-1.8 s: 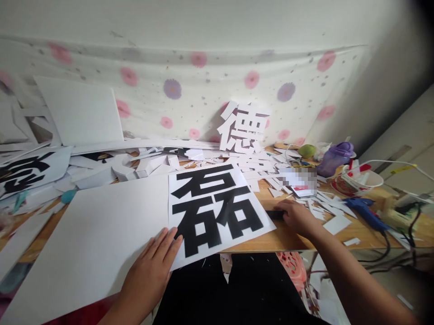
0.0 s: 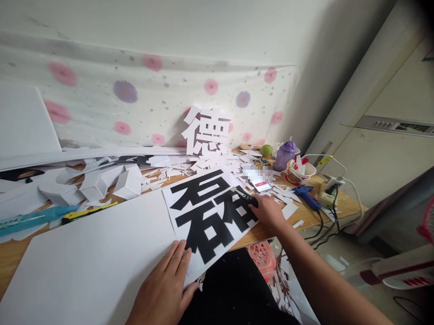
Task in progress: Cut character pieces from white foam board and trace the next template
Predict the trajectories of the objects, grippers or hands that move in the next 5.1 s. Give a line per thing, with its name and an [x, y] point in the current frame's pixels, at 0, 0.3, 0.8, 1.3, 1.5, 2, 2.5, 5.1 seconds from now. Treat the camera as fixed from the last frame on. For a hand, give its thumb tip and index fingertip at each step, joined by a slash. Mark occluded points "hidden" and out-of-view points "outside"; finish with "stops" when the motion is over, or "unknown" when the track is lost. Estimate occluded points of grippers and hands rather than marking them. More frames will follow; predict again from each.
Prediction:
large white foam board: [98, 262] [93, 272] [104, 290] [104, 290] [104, 290] [104, 290] [104, 290] hidden
black-on-white 磊 template sheet: [209, 214] [211, 214] [211, 214] [211, 214] [211, 214] [211, 214] [211, 214] [204, 203]
black utility knife: [247, 197] [236, 184] [160, 199] [152, 203] [151, 207] [160, 261] outside [245, 175]
left hand: [194, 280]/[191, 252] [165, 262]/[171, 239] [156, 210]/[158, 200] stops
right hand: [252, 204]/[252, 199] [234, 196]/[237, 184] [174, 210]/[170, 203] [164, 215]/[165, 206] [164, 218]/[164, 212] [181, 274]/[178, 262] outside [233, 183]/[237, 183]

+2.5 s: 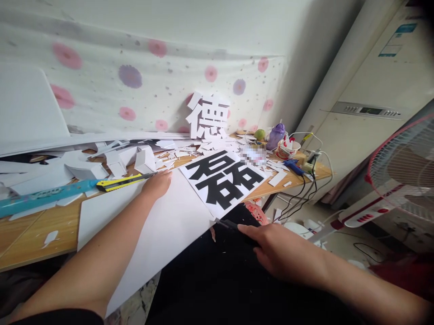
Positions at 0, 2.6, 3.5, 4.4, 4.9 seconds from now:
large white foam board: [149, 230] hidden [125, 127] [117, 144] [117, 144]
black-on-white 磊 template sheet: [222, 179] [213, 175] [201, 187] [213, 176] [226, 192]
black utility knife: [231, 226] [247, 147] [239, 155] [255, 153] [254, 162]
right hand: [263, 253]/[238, 234] [237, 155]/[239, 156] [233, 165]/[232, 165] [248, 165]/[248, 161] [252, 174]/[252, 171]

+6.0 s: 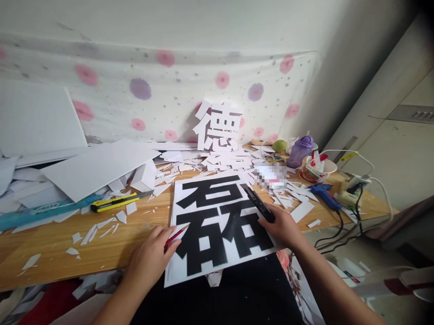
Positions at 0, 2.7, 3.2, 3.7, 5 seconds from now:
black utility knife: [260, 205] [308, 198] stops
red pencil: [176, 235] hidden hidden [189, 232] [272, 244]
right hand: [261, 220]/[257, 207] [249, 178]/[249, 176] [248, 176]/[246, 175] [234, 235]/[219, 220] [261, 235]/[263, 228]

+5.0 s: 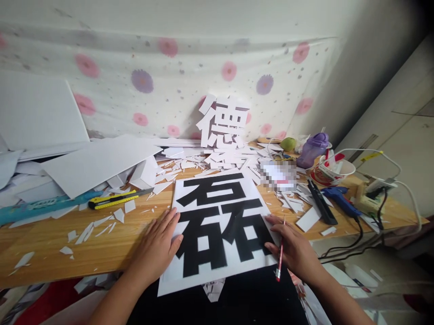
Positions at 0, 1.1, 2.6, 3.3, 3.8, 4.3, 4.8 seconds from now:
black-on-white 磊 template sheet: [218, 226] [218, 223] [208, 223] stops
red pencil: [281, 253] [281, 251] [250, 243] [246, 239] [250, 248] [269, 250] [268, 252]
left hand: [179, 233]/[179, 215] [182, 230]/[179, 211] [238, 231]/[239, 200] [206, 197]/[196, 182] [202, 196]/[192, 181] [205, 194]/[194, 180] [204, 194]/[200, 181]
right hand: [267, 241]/[270, 234] [268, 242]/[271, 233] [243, 236]/[239, 222] [236, 239]/[236, 220] [240, 245]/[238, 221] [253, 243]/[252, 228] [253, 242]/[250, 227]

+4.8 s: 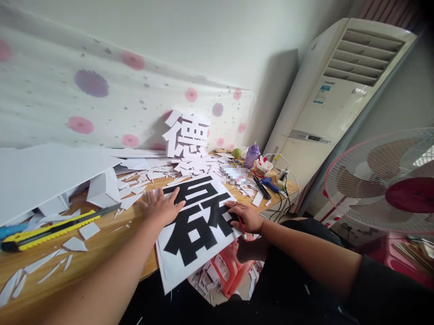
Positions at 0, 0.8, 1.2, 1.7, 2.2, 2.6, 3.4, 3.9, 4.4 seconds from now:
red pencil: [242, 227] [242, 226] [255, 197] [245, 201] [245, 205] [245, 207] [247, 207] [249, 204] [249, 211]
left hand: [183, 199]/[175, 190] [217, 219]/[220, 204] [219, 226]/[221, 206] [219, 228]/[224, 208] [220, 227]/[227, 210] [223, 225]/[227, 211] unknown
right hand: [231, 224]/[227, 214] [232, 225]/[228, 214] [242, 193]/[232, 197] [229, 201]/[236, 207] [229, 204]/[236, 210] [229, 207]/[236, 211] [232, 209]/[240, 212] [234, 206]/[242, 211] [232, 210]/[242, 216]

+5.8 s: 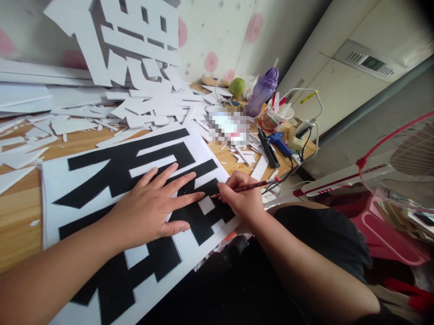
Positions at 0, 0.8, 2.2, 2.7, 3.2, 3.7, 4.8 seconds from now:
red pencil: [245, 188] [246, 190] [233, 190] [236, 188] [239, 184] [250, 176] [226, 182]
right hand: [221, 186]/[232, 195] [223, 191]/[235, 198] [205, 190]/[218, 199] [214, 187]/[226, 195] [217, 184]/[228, 191] [218, 172]/[231, 178] [203, 177]/[214, 186]

